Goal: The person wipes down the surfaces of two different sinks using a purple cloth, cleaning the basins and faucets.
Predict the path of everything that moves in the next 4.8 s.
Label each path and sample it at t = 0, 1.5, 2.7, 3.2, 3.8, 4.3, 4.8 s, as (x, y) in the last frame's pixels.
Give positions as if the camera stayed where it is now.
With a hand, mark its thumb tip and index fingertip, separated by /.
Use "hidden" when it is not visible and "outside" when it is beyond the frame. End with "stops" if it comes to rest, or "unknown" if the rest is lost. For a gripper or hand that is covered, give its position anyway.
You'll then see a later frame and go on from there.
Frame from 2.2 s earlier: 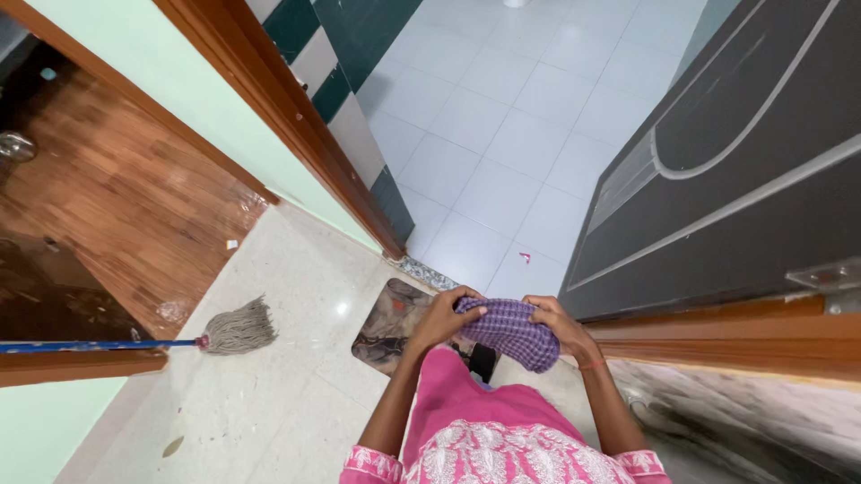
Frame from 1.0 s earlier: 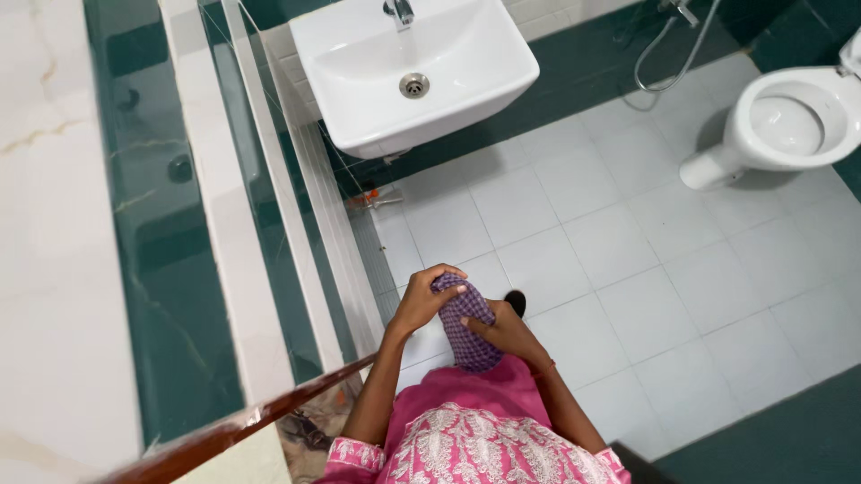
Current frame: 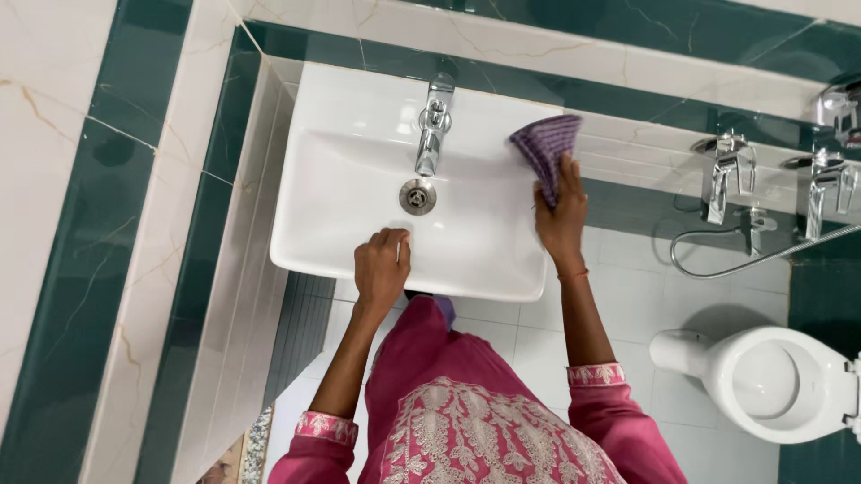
purple checkered cloth: (546, 152) (498, 140) (345, 174) (308, 238) (435, 270) (422, 245) (535, 226)
left hand: (406, 238)/(405, 235) (386, 227)/(378, 225) (375, 229)/(376, 229) (308, 288)/(313, 281) (311, 309)/(321, 293) (321, 308)/(333, 295) (343, 240)/(356, 232)
right hand: (533, 186)/(548, 157) (498, 168)/(459, 146) (324, 199)/(326, 163) (321, 278)/(288, 263) (450, 311)/(402, 287) (421, 280)/(395, 258) (565, 254)/(521, 249)

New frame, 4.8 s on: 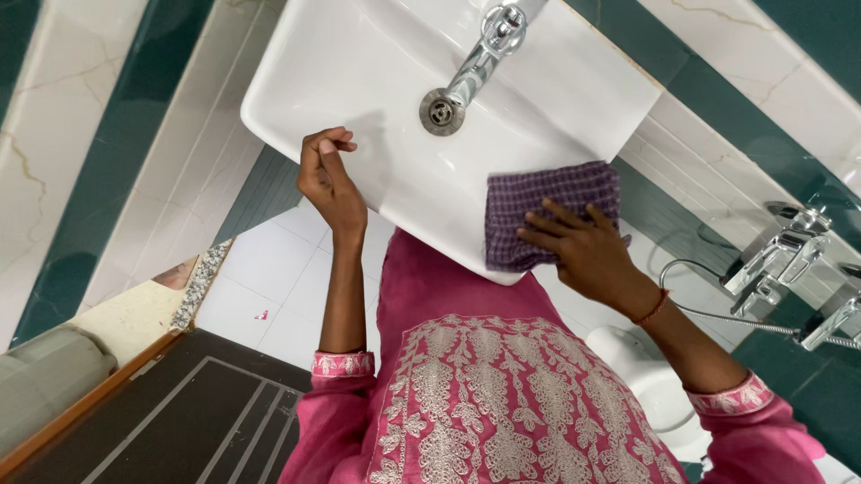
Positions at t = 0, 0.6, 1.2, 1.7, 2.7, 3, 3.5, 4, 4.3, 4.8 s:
purple checkered cloth: (549, 212) (357, 114) (333, 49) (270, 117) (559, 209) (637, 85) (568, 85) (602, 102) (518, 85) (458, 26)
left hand: (326, 140)/(346, 135) (218, 191)/(238, 179) (217, 83)/(238, 74) (173, 166)/(194, 150) (317, 111)/(326, 96) (326, 130)/(341, 91) (357, 122)/(361, 108) (370, 123)/(368, 112) (365, 121)/(365, 112) (363, 117)/(364, 110)
right hand: (561, 256)/(520, 230) (340, 139)/(341, 89) (360, 84)/(305, 58) (286, 174)/(237, 151) (601, 220)/(579, 198) (608, 146)/(623, 83) (526, 128)/(521, 68) (563, 126)/(595, 71) (455, 114)/(479, 77) (419, 47)/outside

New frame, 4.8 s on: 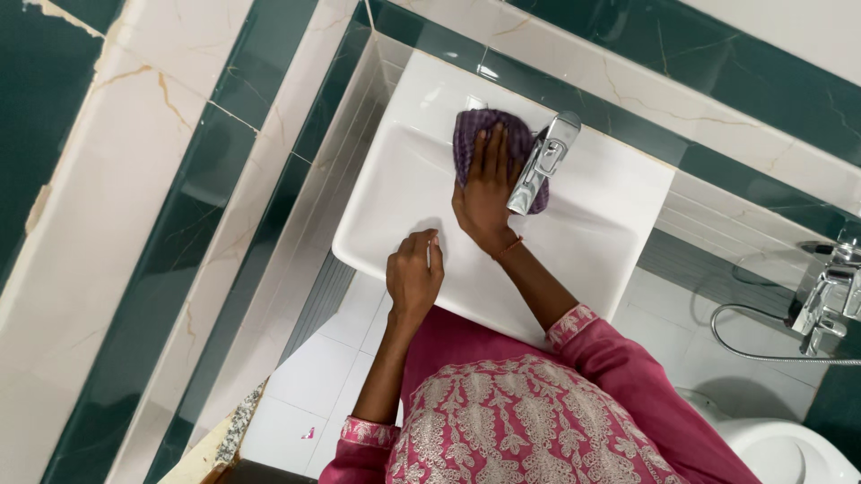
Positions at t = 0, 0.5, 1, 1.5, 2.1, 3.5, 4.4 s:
purple checkered cloth: (496, 157) (411, 104) (465, 193) (657, 247) (634, 198) (646, 182) (651, 198)
right hand: (465, 177)/(487, 131) (381, 128)/(375, 78) (473, 218)/(444, 192) (642, 276)/(620, 247) (611, 238)/(619, 196) (632, 223)/(645, 182) (638, 234)/(656, 194)

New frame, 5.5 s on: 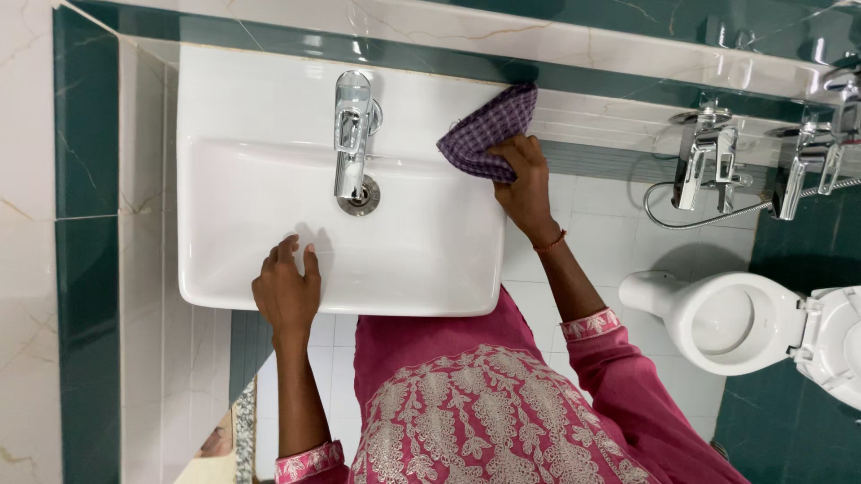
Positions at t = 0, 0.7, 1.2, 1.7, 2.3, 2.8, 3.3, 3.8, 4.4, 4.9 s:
purple checkered cloth: (490, 133) (502, 138) (452, 111) (512, 172) (487, 164) (404, 203) (237, 193) (290, 229) (481, 250) (490, 214)
left hand: (306, 248)/(293, 241) (290, 250)/(280, 247) (284, 247)/(276, 245) (288, 246)/(279, 245) (289, 247)/(282, 246) (290, 249)/(291, 248) (237, 307)/(239, 297) (208, 345)/(214, 332) (304, 301)/(311, 291) (245, 348)/(208, 335)
right hand: (500, 173)/(490, 156) (531, 174)/(506, 167) (453, 131)/(426, 125) (522, 193)/(508, 186) (471, 197)/(449, 181) (371, 201)/(371, 181) (204, 188)/(206, 168) (306, 259)/(286, 255) (496, 298)/(502, 291) (540, 247)/(504, 232)

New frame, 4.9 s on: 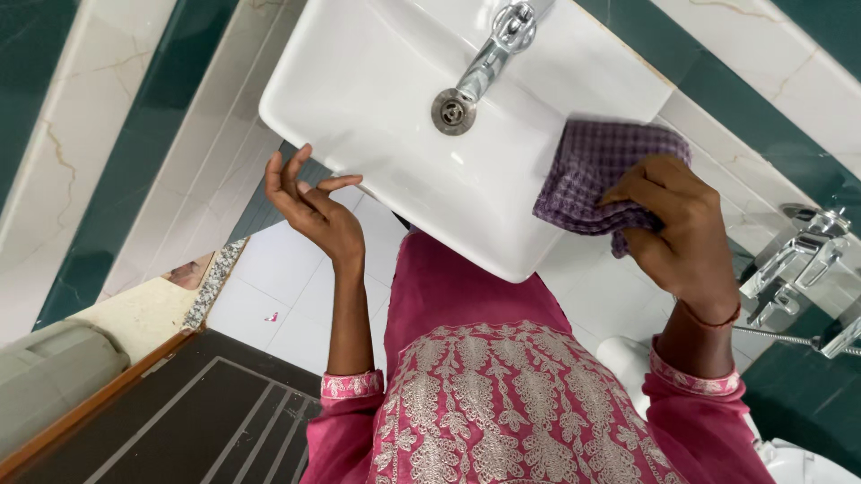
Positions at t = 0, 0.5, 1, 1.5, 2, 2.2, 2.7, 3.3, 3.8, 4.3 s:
purple checkered cloth: (605, 179) (541, 172) (396, 72) (344, 158) (569, 237) (639, 205) outside (534, 156) (515, 160) (393, 79)
left hand: (302, 184)/(279, 151) (290, 202)/(264, 156) (249, 199)/(244, 168) (237, 176)/(241, 155) (333, 121)/(345, 100) (333, 119)/(344, 100) (321, 124)/(312, 92) (338, 117)/(332, 92) (326, 133)/(323, 95) (316, 134)/(281, 95)
right hand: (632, 235)/(609, 202) (537, 210)/(522, 171) (382, 109)/(369, 54) (376, 203)/(331, 195) (590, 275)/(566, 259) (617, 239)/(609, 218) (367, 48)/(313, 3) (547, 182)/(526, 159) (568, 192)/(531, 148) (419, 106)/(368, 76)

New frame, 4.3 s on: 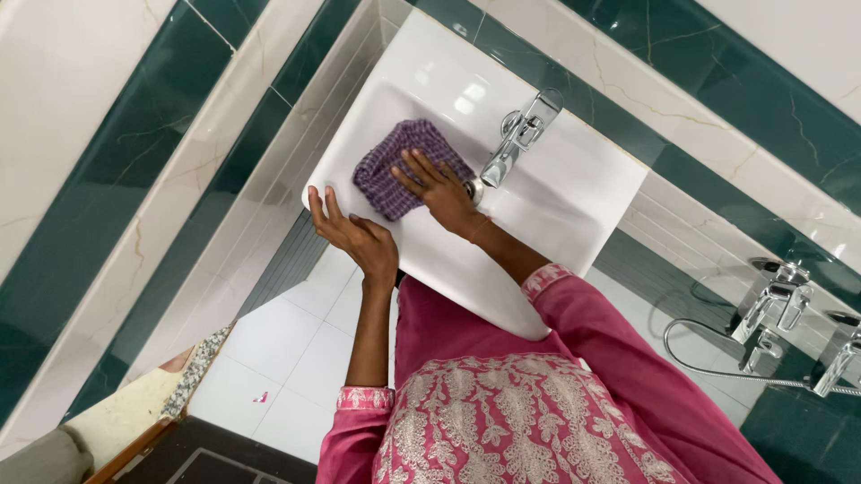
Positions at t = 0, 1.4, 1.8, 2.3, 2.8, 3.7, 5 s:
purple checkered cloth: (410, 168) (350, 155) (419, 186) (548, 254) (584, 138) (576, 264) (395, 71)
left hand: (349, 216)/(326, 186) (353, 232)/(321, 196) (356, 228)/(341, 186) (357, 225)/(360, 189) (357, 223)/(363, 193) (359, 214)/(366, 194) (370, 213)/(380, 193)
right hand: (432, 189)/(390, 166) (409, 180)/(362, 135) (453, 216)/(410, 206) (570, 274)/(542, 271) (589, 183)/(565, 163) (599, 267)/(589, 266) (384, 111)/(361, 78)

